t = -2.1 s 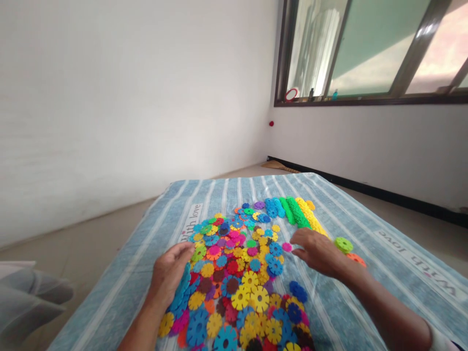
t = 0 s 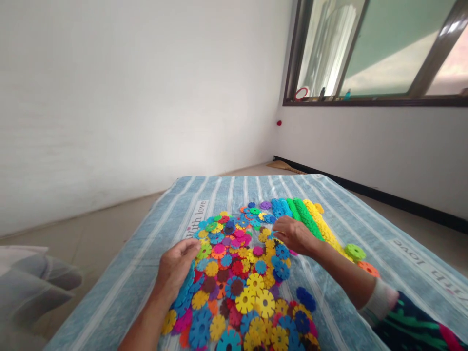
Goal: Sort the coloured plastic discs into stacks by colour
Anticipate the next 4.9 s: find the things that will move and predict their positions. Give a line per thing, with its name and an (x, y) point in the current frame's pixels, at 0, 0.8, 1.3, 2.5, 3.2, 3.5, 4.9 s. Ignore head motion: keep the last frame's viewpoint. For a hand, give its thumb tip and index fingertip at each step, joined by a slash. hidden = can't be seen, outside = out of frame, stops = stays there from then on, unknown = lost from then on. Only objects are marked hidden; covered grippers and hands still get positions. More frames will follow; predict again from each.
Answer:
right hand: (274, 233)/(275, 238) (237, 258)/(242, 261) (246, 251)/(248, 256) (277, 223)/(274, 227) (305, 222)/(302, 225) unknown

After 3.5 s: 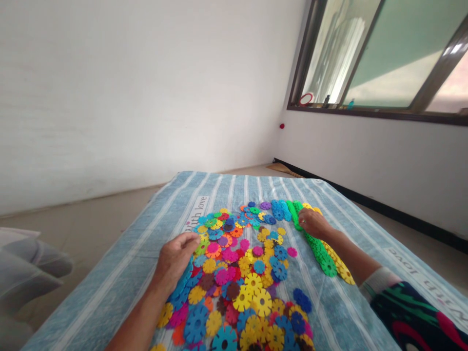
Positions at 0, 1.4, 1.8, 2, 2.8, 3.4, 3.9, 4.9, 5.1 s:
small green plastic disc: hidden hidden hidden hidden (268, 255) (280, 260) (285, 254) stops
left hand: (200, 239)/(200, 240) (200, 239)/(200, 239) (199, 239)/(201, 239) (199, 239)/(201, 239) (200, 239)/(200, 238) (200, 238)/(199, 236) (201, 242)/(198, 239) (278, 250)/(281, 252) (281, 249)/(283, 256)

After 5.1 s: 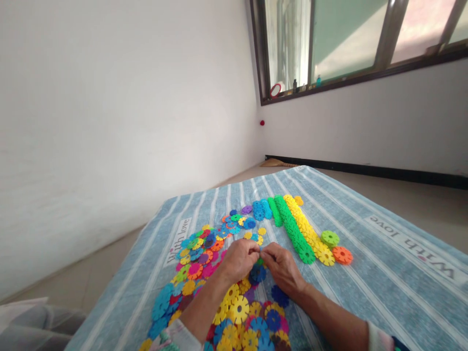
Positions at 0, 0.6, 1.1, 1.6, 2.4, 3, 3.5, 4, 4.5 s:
small green plastic disc: (260, 260) hidden hidden (280, 223) stops
left hand: (256, 256)/(260, 262) (269, 221)/(273, 224) (271, 216)/(274, 216) (241, 249)/(243, 253) (232, 279)/(233, 282) (231, 284)/(232, 282) (235, 277)/(233, 279) (249, 267)/(251, 268) (250, 273)/(253, 275)
right hand: (262, 253)/(263, 265) (263, 255)/(259, 262) (262, 256)/(259, 265) (264, 257)/(260, 266) (270, 255)/(261, 259) (269, 257)/(261, 263) (265, 261)/(258, 258) (261, 264)/(262, 276) (266, 254)/(265, 263)

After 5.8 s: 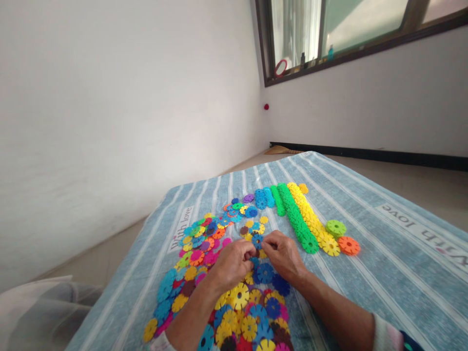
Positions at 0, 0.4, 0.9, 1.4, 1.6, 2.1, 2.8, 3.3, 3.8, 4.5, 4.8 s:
small light-blue plastic disc: hidden (254, 241) (263, 220) (269, 205) stops
large blue plastic disc: (265, 273) (265, 273) (265, 273) (265, 273) (265, 273) (265, 273) (265, 273) (265, 273) (265, 273) (266, 276) (254, 233)
left hand: (247, 268)/(251, 264) (247, 248)/(248, 248) (259, 211)/(262, 210) (268, 203)/(273, 203) (266, 203)/(271, 203) (251, 220)/(254, 224) (255, 243)/(254, 242) (254, 246)/(255, 242) (260, 265)/(256, 262) (264, 282)/(259, 273) (253, 238)/(248, 236)

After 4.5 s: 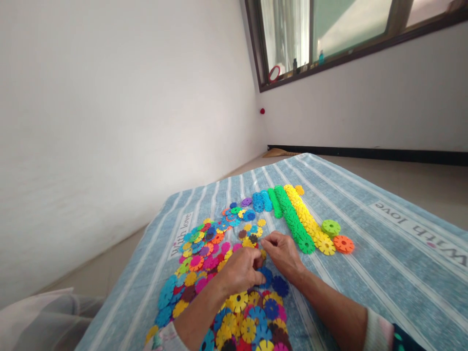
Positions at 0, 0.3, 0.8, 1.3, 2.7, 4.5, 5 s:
large blue plastic disc: (265, 278) (252, 237) (258, 205) (259, 209) stops
left hand: (263, 284)/(257, 276) (252, 241)/(247, 239) (257, 209)/(257, 207) (251, 210)/(252, 206) (251, 220)/(252, 216) (236, 227)/(240, 220) (241, 216)/(242, 215)

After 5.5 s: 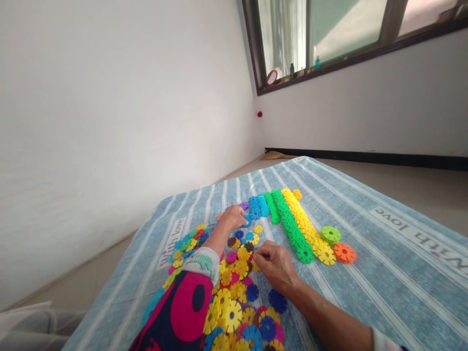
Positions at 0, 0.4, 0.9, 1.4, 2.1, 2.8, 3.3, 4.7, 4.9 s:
left hand: (244, 224)/(245, 220) (244, 222)/(242, 220) (254, 218)/(253, 214) (253, 219)/(251, 217) (242, 223)/(241, 222) (197, 289)/(197, 292) (148, 307)/(153, 303) (170, 305)/(170, 288) (171, 305)/(171, 286)
right hand: (257, 255)/(255, 266) (258, 256)/(255, 266) (258, 256)/(255, 266) (258, 256)/(255, 266) (258, 256)/(256, 267) (259, 257)/(259, 266) (259, 261)/(261, 269) (217, 314)/(213, 298) (222, 278)/(215, 267)

